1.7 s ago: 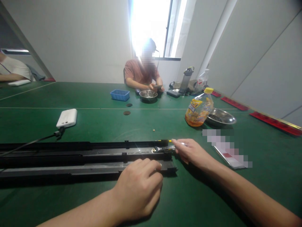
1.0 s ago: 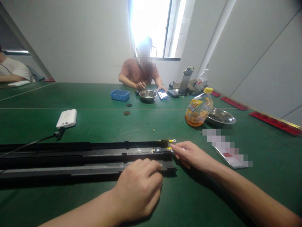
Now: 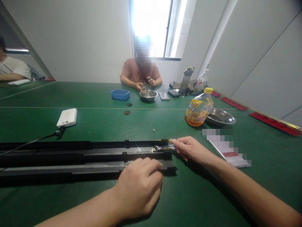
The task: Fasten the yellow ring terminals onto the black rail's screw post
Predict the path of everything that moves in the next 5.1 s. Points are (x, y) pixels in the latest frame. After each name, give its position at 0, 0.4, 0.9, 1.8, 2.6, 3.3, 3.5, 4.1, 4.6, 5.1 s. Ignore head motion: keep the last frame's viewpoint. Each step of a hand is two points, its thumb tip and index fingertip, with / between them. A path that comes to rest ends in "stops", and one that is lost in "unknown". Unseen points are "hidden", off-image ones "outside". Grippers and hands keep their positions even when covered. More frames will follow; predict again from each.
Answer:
right hand: (168, 139)/(179, 153) (168, 142)/(182, 154) (171, 143)/(184, 155) (169, 142)/(181, 156) (170, 146)/(167, 150) (170, 150)/(163, 149) (170, 149)/(164, 150) (172, 146)/(167, 147) (169, 147)/(165, 148) (169, 148)/(164, 149)

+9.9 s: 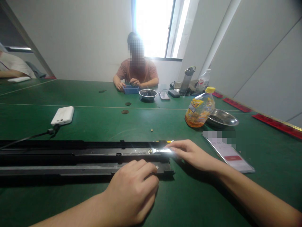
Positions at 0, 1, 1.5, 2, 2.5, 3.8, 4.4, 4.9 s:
right hand: (167, 150)/(163, 152) (169, 145)/(166, 148) (169, 146)/(165, 150) (169, 145)/(165, 148) (168, 149)/(163, 151) (171, 145)/(169, 150) (168, 145)/(164, 148) (171, 143)/(168, 146)

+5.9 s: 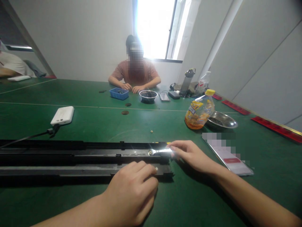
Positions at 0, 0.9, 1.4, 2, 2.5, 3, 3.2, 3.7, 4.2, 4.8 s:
silver wrench: (165, 151) (166, 154) (170, 155) (168, 156) (167, 154) (166, 153) (166, 152) (166, 150) (165, 151) (168, 152)
right hand: (168, 147)/(164, 150) (169, 156)/(162, 155) (172, 154)/(166, 155) (171, 159)/(164, 157) (171, 158)/(162, 154) (168, 155)/(161, 154) (168, 154)/(162, 155) (167, 147)/(168, 156) (166, 152)/(163, 154) (170, 150)/(167, 156)

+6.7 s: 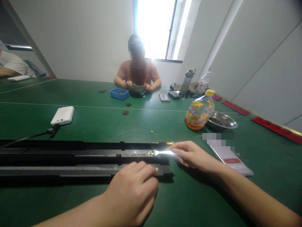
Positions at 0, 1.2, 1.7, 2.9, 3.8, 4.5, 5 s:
right hand: (168, 148)/(166, 156) (166, 149)/(168, 158) (169, 146)/(171, 156) (167, 147)/(165, 152) (169, 146)/(166, 150) (167, 154)/(163, 154) (166, 154)/(161, 154)

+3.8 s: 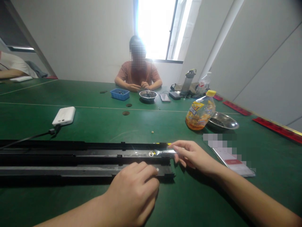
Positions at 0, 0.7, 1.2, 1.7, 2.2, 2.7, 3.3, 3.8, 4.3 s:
right hand: (170, 146)/(167, 151) (169, 155)/(164, 154) (167, 155)/(162, 154) (168, 151)/(162, 152) (167, 153)/(162, 153) (169, 153)/(164, 153) (167, 153)/(163, 155) (169, 151)/(164, 152) (167, 154)/(161, 154)

